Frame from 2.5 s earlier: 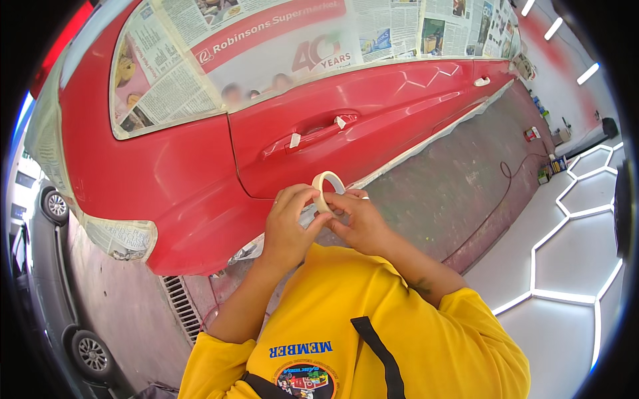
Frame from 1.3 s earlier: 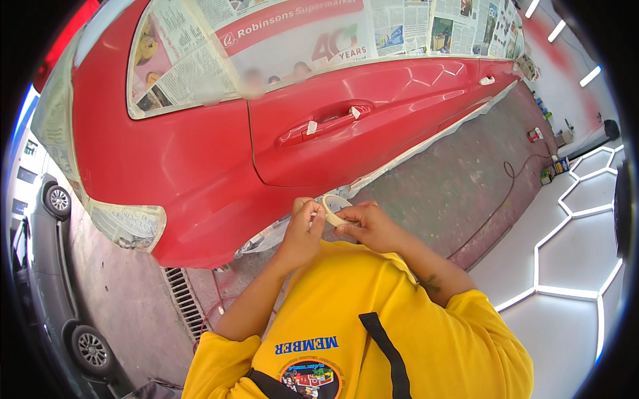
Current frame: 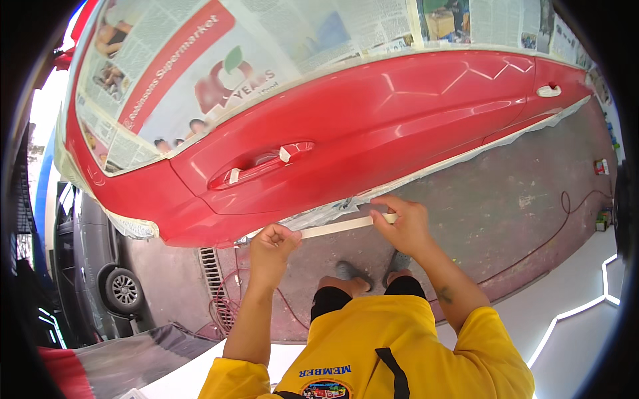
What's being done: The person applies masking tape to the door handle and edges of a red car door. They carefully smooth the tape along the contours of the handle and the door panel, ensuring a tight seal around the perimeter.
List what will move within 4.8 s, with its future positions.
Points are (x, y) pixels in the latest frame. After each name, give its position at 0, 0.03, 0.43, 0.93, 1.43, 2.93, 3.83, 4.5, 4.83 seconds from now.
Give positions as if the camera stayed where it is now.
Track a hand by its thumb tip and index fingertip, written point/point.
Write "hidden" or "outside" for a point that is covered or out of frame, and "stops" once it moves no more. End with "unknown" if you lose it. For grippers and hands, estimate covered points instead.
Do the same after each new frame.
roll of cream masking tape: (389, 217) (391, 218) (472, 191) (368, 181) (380, 157) hidden hidden hidden hidden
short strip of masking tape: (337, 227) (340, 228) (356, 226) (325, 198) (303, 157) (295, 144) stops
left hand: (295, 234)/(289, 237) (300, 235)/(294, 238) (340, 244)/(337, 240) (309, 202)/(302, 200) (274, 167)/(265, 162) (274, 152)/(264, 161) (270, 150)/(263, 160) (276, 154)/(269, 155) (276, 149)/(270, 150)
right hand: (370, 215)/(373, 201) (374, 215)/(376, 202) (486, 190)/(490, 174) (338, 201)/(340, 193) (330, 156)/(337, 147) (319, 134)/(326, 129) (315, 128)/(322, 123) (314, 124)/(320, 120) (312, 124)/(320, 121)

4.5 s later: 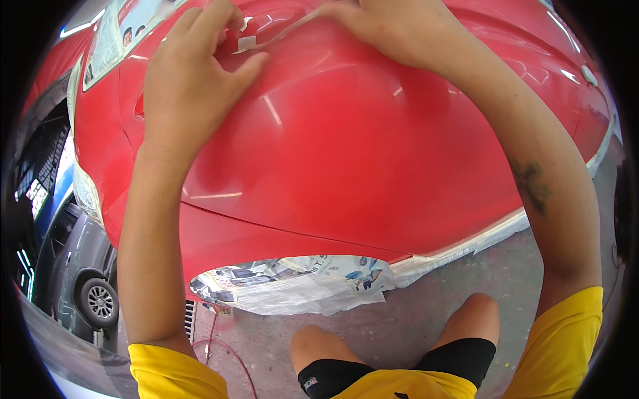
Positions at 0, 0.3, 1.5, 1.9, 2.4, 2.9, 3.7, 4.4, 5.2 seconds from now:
roll of cream masking tape: hidden hidden hidden (526, 56) (411, 54) (407, 25) (445, 80) (470, 106) (462, 115)
short strip of masking tape: (288, 31) (284, 30) (292, 29) (322, 46) (356, 55) (350, 40) (285, 31) (259, 62) (259, 80)
left hand: (250, 51)/(233, 28) (254, 44)/(238, 21) (248, 54)/(231, 22) (263, 90)/(242, 63) (183, 203)/(164, 189) (177, 48)/(168, 43) (276, 29)/(259, 31) (234, 53)/(223, 64) (232, 72)/(219, 88)
right hand: (325, 5)/(336, 4) (321, 3)/(335, 2) outside (433, 79)/(443, 62) (335, 61)/(357, 76) (321, 55)/(333, 48) (398, 81)/(385, 66) (434, 111)/(425, 113) (423, 132)/(410, 130)

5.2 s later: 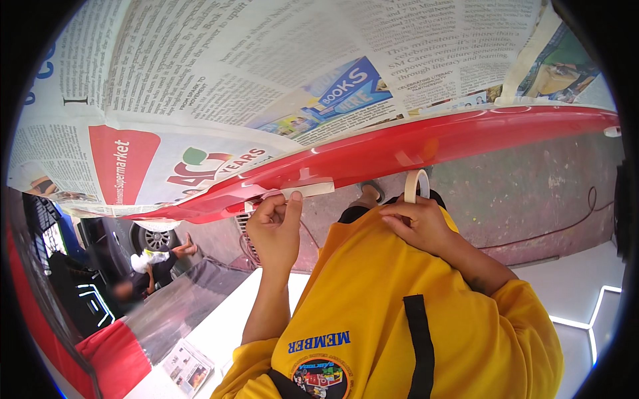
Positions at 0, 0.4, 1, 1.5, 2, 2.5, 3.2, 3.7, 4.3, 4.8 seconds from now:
left hand: (296, 195)/(293, 201) (290, 192)/(290, 196) (289, 194)/(291, 196) (289, 192)/(292, 196) (289, 191)/(293, 198) (301, 201)/(290, 192) (300, 201)/(287, 190) (313, 203)/(293, 189) (350, 215)/(345, 195) (311, 204)/(299, 181)
right hand: (386, 220)/(383, 212) (386, 220)/(384, 211) (388, 218)/(385, 210) (388, 218)/(386, 210) (388, 215)/(386, 207) (388, 214)/(385, 206) (381, 211)/(378, 203) (386, 212)/(384, 202) (392, 209)/(388, 201) (363, 208)/(363, 187)

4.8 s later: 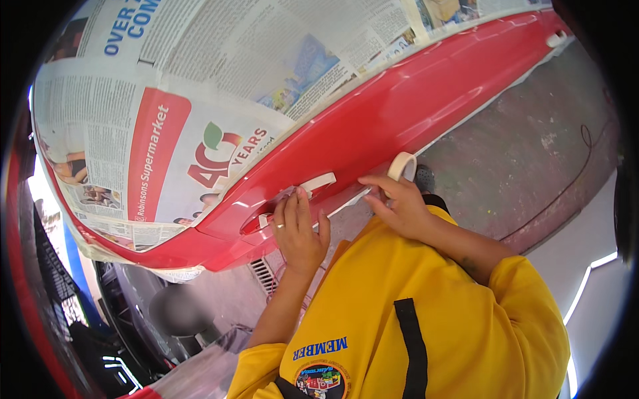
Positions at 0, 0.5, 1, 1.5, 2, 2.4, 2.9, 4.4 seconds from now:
roll of cream masking tape: (401, 171) (361, 190) (356, 188) (352, 192) (331, 207) (331, 209) (357, 220) (361, 310)
short strip of masking tape: (318, 182) (322, 172) (325, 167) (323, 168) (319, 180) stops
left hand: (321, 211)/(305, 186) (311, 192)/(324, 170) (313, 182)/(329, 159) (312, 182)/(325, 160) (268, 205)/(265, 187) (265, 241)/(258, 226) (303, 251)/(297, 238) (348, 306)/(345, 303)
right hand: (369, 199)/(363, 178) (330, 193)/(332, 169) (322, 188)/(331, 156) (317, 202)/(325, 162) (312, 205)/(324, 169) (318, 201)/(326, 167) (340, 234)/(340, 202) (366, 321)/(340, 292)

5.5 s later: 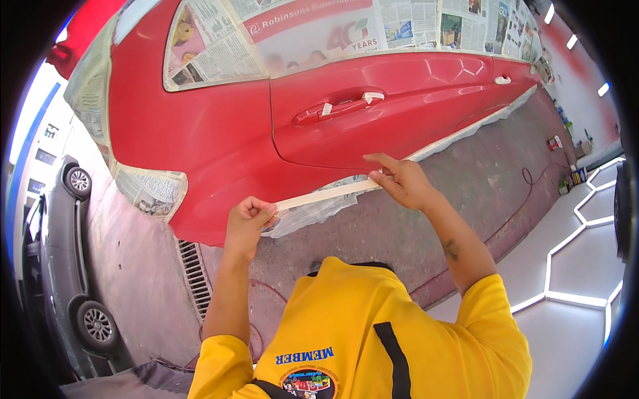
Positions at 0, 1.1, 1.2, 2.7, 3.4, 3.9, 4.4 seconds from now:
roll of cream masking tape: (386, 174) (363, 155) (366, 153) (365, 113) stops
long strip of masking tape: (324, 195) (330, 177) (327, 170) (292, 123) stops
left hand: (274, 205)/(270, 209) (325, 179)/(317, 176) (321, 176)/(312, 173) (250, 138)/(243, 137) stops
right hand: (373, 176)/(367, 158) (330, 182)/(331, 166) (332, 179)/(334, 164) (332, 114)/(335, 111) (331, 112)/(334, 109) stops

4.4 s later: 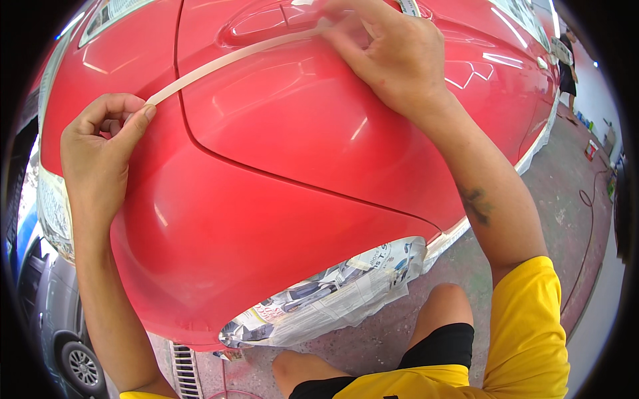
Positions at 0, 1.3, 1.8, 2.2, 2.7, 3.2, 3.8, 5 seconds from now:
roll of cream masking tape: (408, 8) hidden hidden hidden outside outside outside hidden
long strip of masking tape: (233, 57) (231, 48) (227, 45) (226, 46) (213, 52) (223, 44) (227, 47) (236, 48)
left hand: (147, 109)/(141, 111) (142, 89)/(135, 91) (138, 78)/(131, 80) (142, 80)/(135, 82) (141, 80)/(136, 84) (143, 75)/(139, 77) (144, 79)/(140, 80) (143, 83)/(139, 86)
right hand: (331, 30)/(333, 11) (333, 33)/outside (335, 25)/outside (316, 10)/outside (285, 21)/(183, 4) (282, 26)/outside (338, 16)/outside unknown

